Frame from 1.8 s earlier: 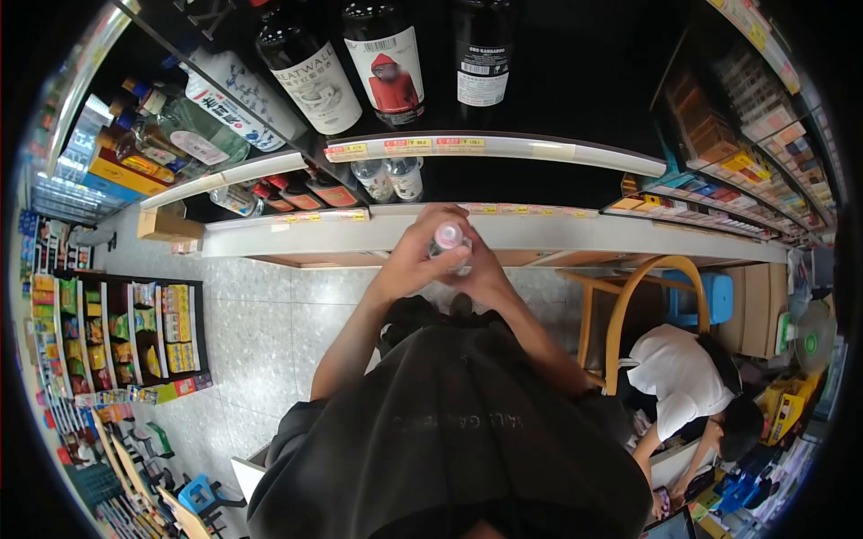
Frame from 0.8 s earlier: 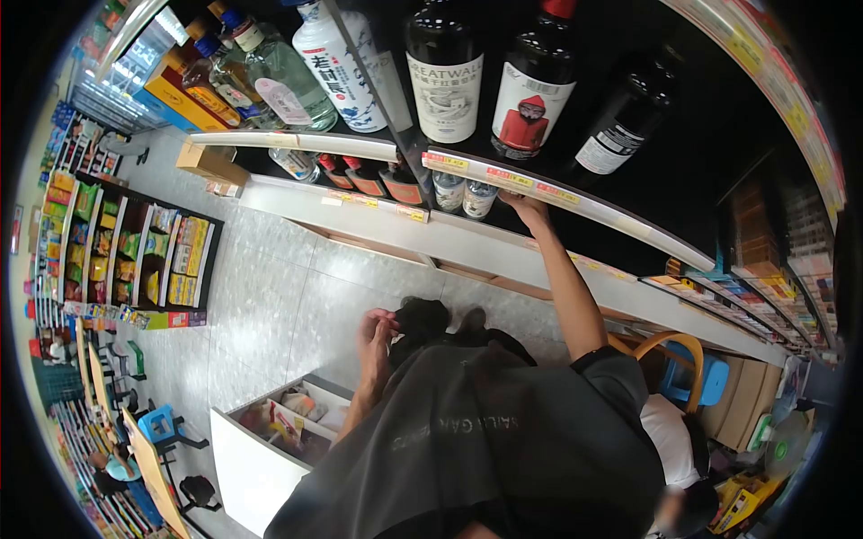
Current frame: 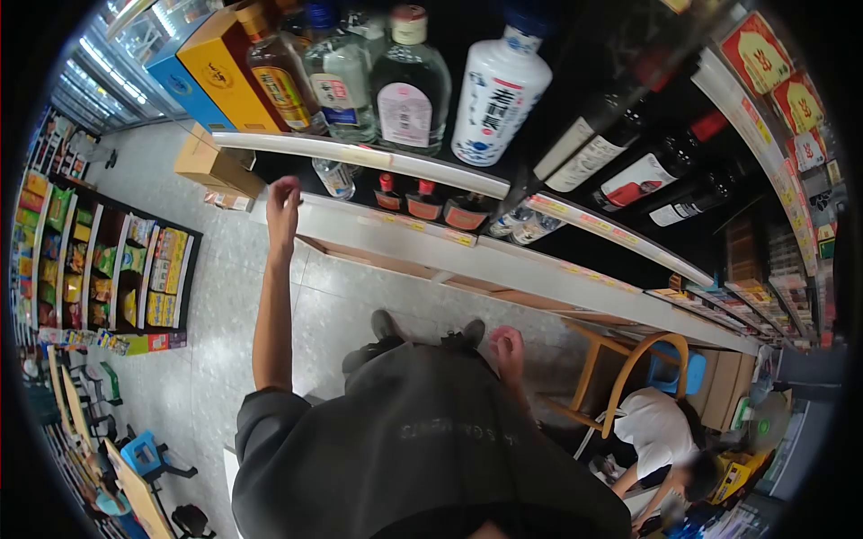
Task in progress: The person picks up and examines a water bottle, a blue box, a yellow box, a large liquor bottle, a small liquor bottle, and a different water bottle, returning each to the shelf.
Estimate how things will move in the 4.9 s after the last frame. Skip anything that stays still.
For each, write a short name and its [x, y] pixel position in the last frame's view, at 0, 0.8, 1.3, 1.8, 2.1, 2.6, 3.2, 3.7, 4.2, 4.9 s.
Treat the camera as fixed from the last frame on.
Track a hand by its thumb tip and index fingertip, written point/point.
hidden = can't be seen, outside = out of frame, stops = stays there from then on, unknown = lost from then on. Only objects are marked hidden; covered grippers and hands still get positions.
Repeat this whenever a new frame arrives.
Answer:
water bottle with red tree label: hidden [294, 163] [221, 254] [275, 282] [287, 290] [323, 296] [321, 304] [346, 314] [399, 313] [567, 320]
left hand: [296, 188]/[294, 180] [295, 153]/[293, 146] [225, 200]/[248, 205] [296, 213]/[322, 229] [297, 217]/[338, 230] [335, 227]/[359, 230] [335, 245]/[372, 240] [375, 251]/[390, 241] [423, 265]/[431, 255] [564, 276]/[562, 275]
right hand: [500, 337]/[499, 330] [441, 331]/[440, 323] [338, 238]/[322, 243] [302, 275]/[261, 302] [332, 274]/[282, 285] [363, 309]/[351, 283] [353, 313]/[340, 304] [374, 290]/[335, 293] [422, 317]/[402, 306] [544, 339]/[539, 317]

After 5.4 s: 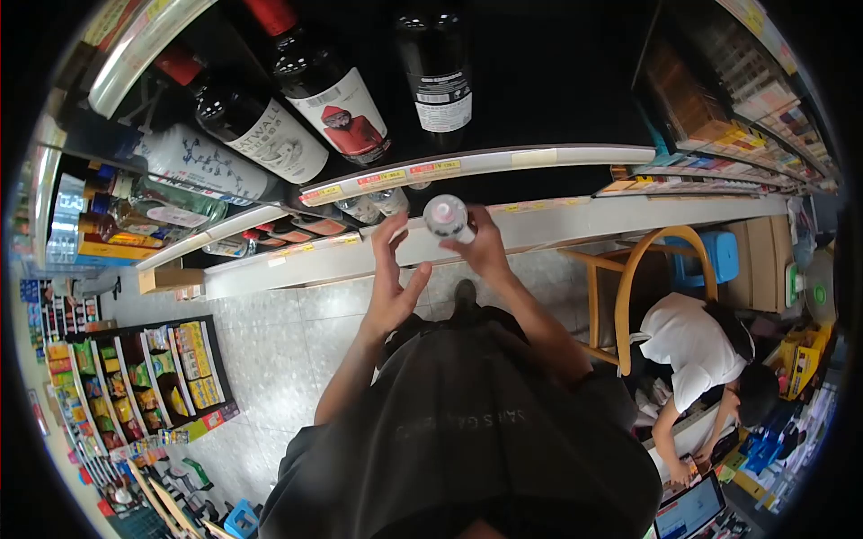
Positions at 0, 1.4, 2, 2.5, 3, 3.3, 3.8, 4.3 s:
water bottle with red tree label: [449, 221] [417, 197] stops
water bottle with blue cartoon label: [231, 247] [231, 247] [231, 247] [231, 247] [224, 249] [229, 265] [205, 316] [231, 331]
left hand: [429, 265]/[401, 219] [383, 334]/[378, 317] [215, 266]/[200, 258] [211, 230]/[214, 226] [218, 252]/[202, 239] [226, 279]/[210, 263] [169, 306]/[169, 282] [173, 303]/[196, 281]
right hand: [443, 247]/[460, 209] [429, 210]/[439, 181] [400, 303]/[401, 294] [356, 337]/[355, 328] [326, 332]/[325, 323] [295, 322]/[293, 313] [215, 310]/[218, 325] [218, 335]/[211, 338]

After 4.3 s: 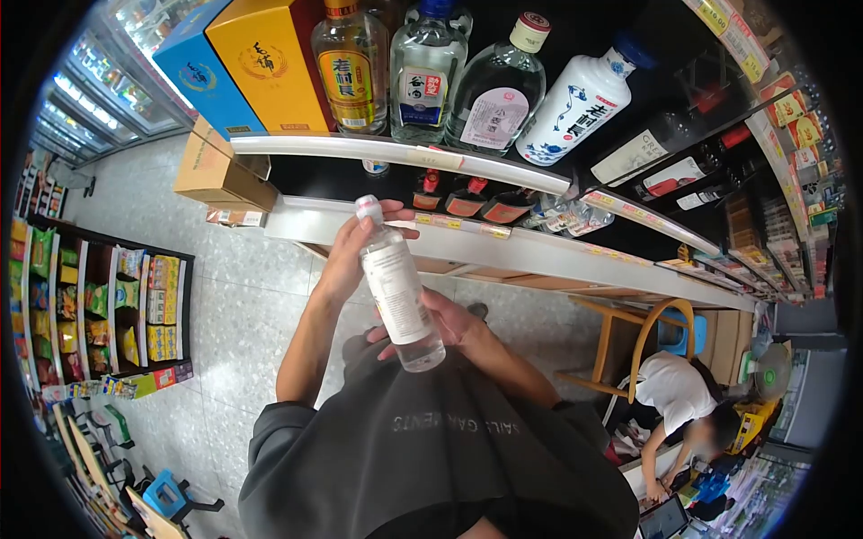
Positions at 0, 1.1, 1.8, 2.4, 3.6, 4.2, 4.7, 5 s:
water bottle with blue cartoon label: [398, 287] [458, 302] [608, 308] [607, 229] hidden hidden hidden hidden
water bottle with blue cartoon label: [376, 167] [376, 167] hidden hidden hidden [375, 179] [410, 269] [423, 278]
left hand: [368, 216]/[399, 204] [429, 259]/[464, 245] [631, 317]/[648, 290] [618, 321]/[625, 292] [385, 200]/[356, 173] [376, 187]/[372, 161] [419, 248]/[410, 209] [416, 252]/[418, 219]
right hand: [424, 287]/[377, 289] [492, 346]/[468, 316] [615, 312]/[628, 276] [616, 226]/[625, 214] [570, 300]/[573, 290] [507, 309]/[507, 298] [411, 267]/[368, 283] [418, 263]/[366, 293]

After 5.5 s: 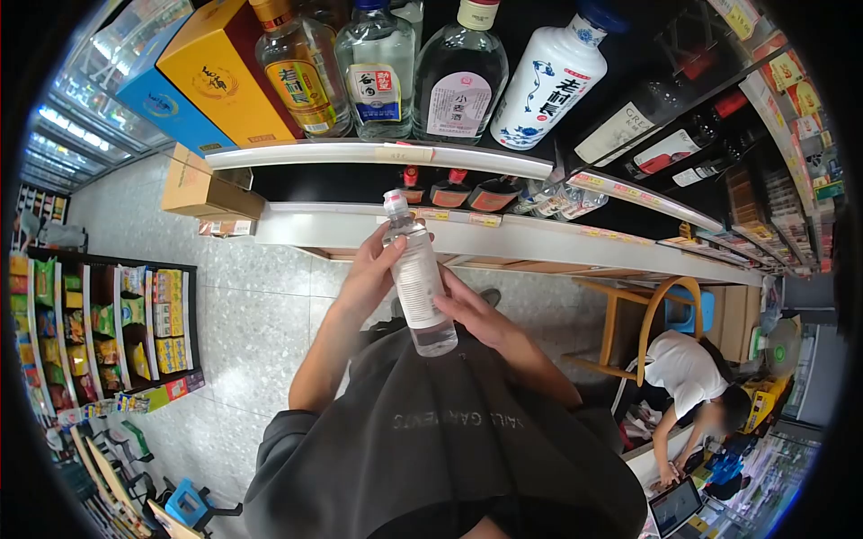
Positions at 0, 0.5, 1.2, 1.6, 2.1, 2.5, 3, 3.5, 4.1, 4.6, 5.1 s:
water bottle with blue cartoon label: [418, 276] [451, 287] [498, 289] [623, 283] [629, 220] [608, 212] stops
left hand: [402, 236]/[415, 218] [413, 239]/[446, 223] [499, 230]/[506, 244] [626, 296]/[634, 276] [596, 306]/[597, 285] [583, 317]/[577, 306] [578, 318]/[570, 308] [571, 318]/[561, 308] [554, 328]/[543, 320] [542, 336]/[529, 326] [358, 295]/[345, 270]
right hand: [437, 289]/[424, 261] [436, 280]/[403, 286] [513, 270]/[469, 279] [582, 287]/[599, 253] [612, 230]/[624, 208] [594, 219]/[604, 198] [590, 218]/[590, 202] [621, 206]/[608, 197] [589, 176]/[579, 172] [598, 183]/[587, 179] [568, 301]/[563, 296]

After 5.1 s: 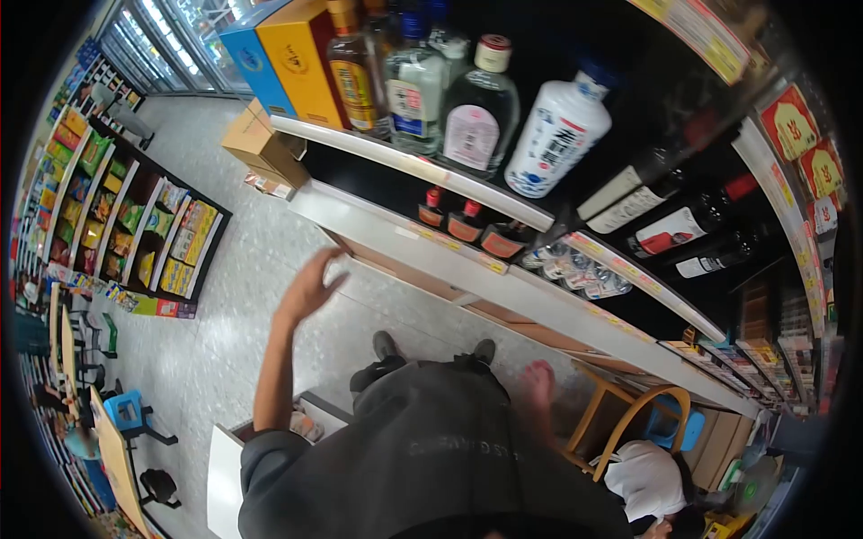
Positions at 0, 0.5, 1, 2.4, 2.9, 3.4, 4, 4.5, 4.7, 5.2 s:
blue liquor box: [256, 65] [256, 65] [256, 53] [205, 195] [191, 211] [212, 226] [208, 224] [212, 225] [214, 221] [280, 203]
left hand: [346, 276]/[344, 251] [239, 73]/[236, 4] [235, 77]/[235, 21] [147, 227]/[127, 178] [148, 162]/[183, 139] [208, 178]/[237, 173] [179, 205]/[219, 189] [221, 187]/[244, 191] [223, 185]/[248, 189] [254, 237]/[279, 196]
right hand: [546, 367]/[544, 362] [382, 317]/[377, 312] [285, 170]/[269, 180] [255, 161]/[237, 159] [217, 228]/[211, 230] [206, 246]/[192, 243] [208, 259]/[253, 227] [231, 253]/[245, 250] [231, 267]/[238, 253] [298, 255]/[329, 199]

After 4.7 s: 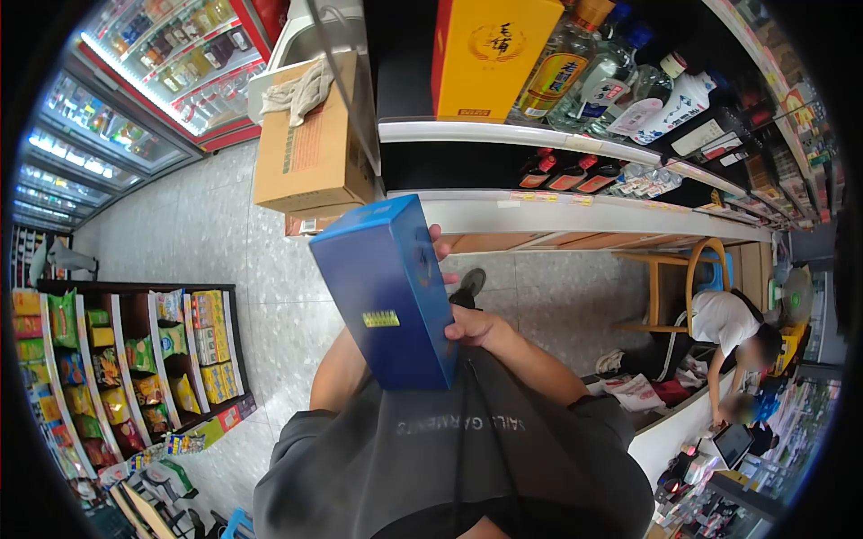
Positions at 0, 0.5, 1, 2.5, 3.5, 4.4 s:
blue liquor box: [388, 291] [459, 220] [464, 173] [407, 164] stops
left hand: [372, 238]/[422, 226] [438, 279]/[417, 222] [448, 197]/[437, 142] [414, 212]/[401, 197] [399, 203]/[386, 200] [400, 214]/[389, 199]
right hand: [449, 328]/[403, 311] [481, 271]/[486, 199] [463, 177]/[461, 147] [409, 190]/[426, 147] [436, 195]/[437, 190] [435, 195]/[435, 191]

